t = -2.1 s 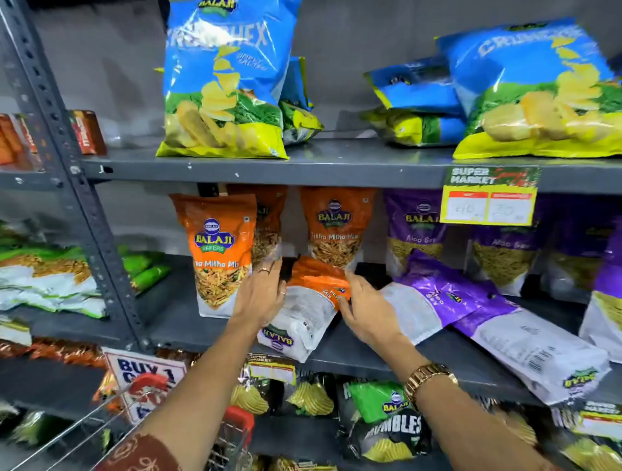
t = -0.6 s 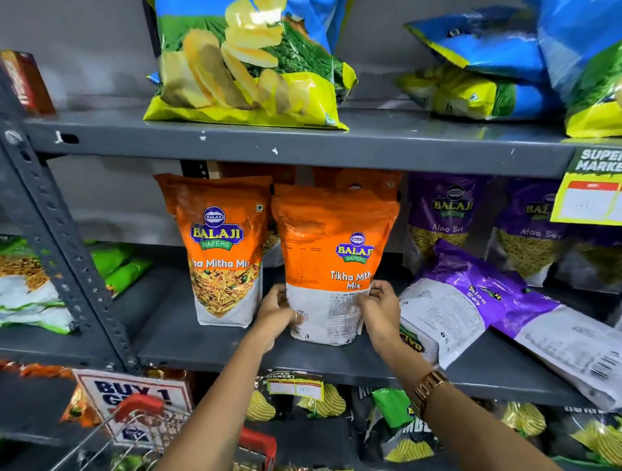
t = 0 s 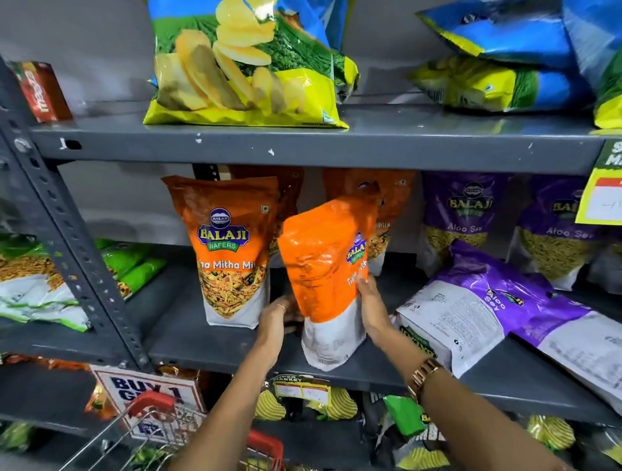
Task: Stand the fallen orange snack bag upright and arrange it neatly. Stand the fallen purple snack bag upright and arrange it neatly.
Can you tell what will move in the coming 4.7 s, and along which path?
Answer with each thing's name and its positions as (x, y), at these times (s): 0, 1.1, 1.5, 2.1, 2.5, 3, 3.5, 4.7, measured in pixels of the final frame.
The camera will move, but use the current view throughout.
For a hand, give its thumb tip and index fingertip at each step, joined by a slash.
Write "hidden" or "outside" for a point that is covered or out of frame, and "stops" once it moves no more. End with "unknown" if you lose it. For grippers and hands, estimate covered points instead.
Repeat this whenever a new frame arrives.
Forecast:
orange Balaji snack bag: (328, 280) (342, 275) (334, 273) stops
purple Aloo Sev bag: (465, 308) (465, 308) (465, 308) (465, 308) (465, 308) (463, 311) (459, 264) (446, 270)
left hand: (286, 301)/(302, 302) (303, 285)/(309, 285) (314, 306)/(301, 303) (317, 301)/(318, 304) (405, 291)/(400, 302) (420, 302)/(401, 305) (426, 316)/(410, 290) (442, 321)/(426, 308)
right hand: (355, 270)/(352, 267) (373, 314)/(364, 310) (370, 294)/(358, 290) (445, 290)/(437, 283) (508, 317)/(502, 309) (478, 323)/(481, 336) (478, 298)/(484, 275) (464, 270)/(446, 270)

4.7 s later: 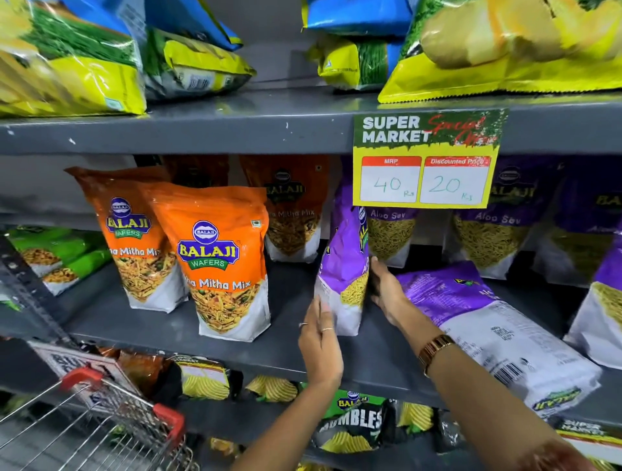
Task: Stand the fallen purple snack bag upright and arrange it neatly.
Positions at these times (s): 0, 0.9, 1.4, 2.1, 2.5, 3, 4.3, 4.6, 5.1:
purple Aloo Sev bag: (494, 335) (494, 335) (494, 335) (475, 336) (480, 331) (493, 263) (505, 264) (509, 263) (497, 262)
left hand: (324, 308)/(320, 295) (314, 277)/(323, 271) (307, 276)/(314, 279) (433, 320)/(436, 327) (471, 326)/(461, 326) (467, 285)/(458, 262) (467, 263)/(457, 265) (481, 278)/(430, 270) (497, 308)/(455, 293)
right hand: (373, 257)/(365, 258) (372, 282)/(381, 287) (401, 275)/(408, 275) (493, 292)/(498, 303) (498, 299)/(507, 311) (519, 282)/(545, 269) (516, 337)/(530, 320) (530, 323)/(531, 319) (526, 308)/(514, 300)

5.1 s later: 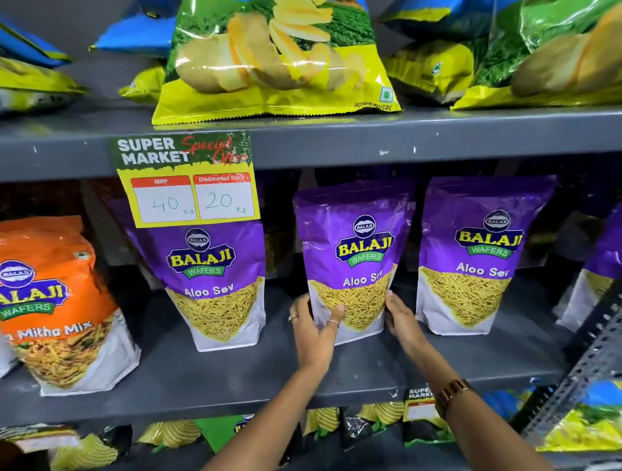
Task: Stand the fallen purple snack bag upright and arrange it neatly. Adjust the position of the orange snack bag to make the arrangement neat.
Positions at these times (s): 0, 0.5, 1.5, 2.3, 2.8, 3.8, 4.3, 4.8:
purple Aloo Sev bag: (206, 270) (206, 270) (206, 270) (206, 270) (212, 269) (219, 273) (218, 273) (226, 270)
left hand: (348, 302)/(321, 295) (318, 263)/(301, 257) (339, 295)/(323, 275) (231, 274)/(233, 279) (203, 289)/(187, 279) (147, 236)/(154, 237) (126, 247)/(138, 245) (2, 285)/(10, 289)
right hand: (384, 297)/(378, 291) (395, 280)/(390, 277) (362, 294)/(371, 279) (334, 290)/(340, 280) (224, 318)/(259, 277) (273, 235)/(270, 232) (284, 242)/(291, 235) (150, 285)/(158, 272)

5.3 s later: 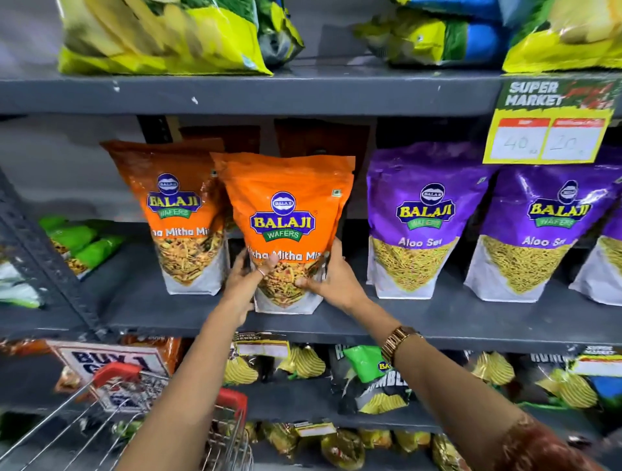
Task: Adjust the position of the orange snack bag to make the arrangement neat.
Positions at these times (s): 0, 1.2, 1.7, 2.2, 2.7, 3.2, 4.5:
orange Balaji snack bag: (285, 233) (297, 223) (297, 222) (297, 221) (302, 219) stops
left hand: (276, 254)/(251, 245) (240, 188)/(239, 187) (258, 226)/(264, 230) (254, 235)/(258, 234) (152, 223)/(146, 232) (169, 233)/(174, 240) (122, 189)/(131, 189)
right hand: (292, 280)/(321, 233) (349, 199)/(350, 197) (335, 227)/(325, 228) (331, 238)/(337, 230) (233, 245)/(238, 232) (194, 259)/(219, 240) (228, 200)/(230, 203)

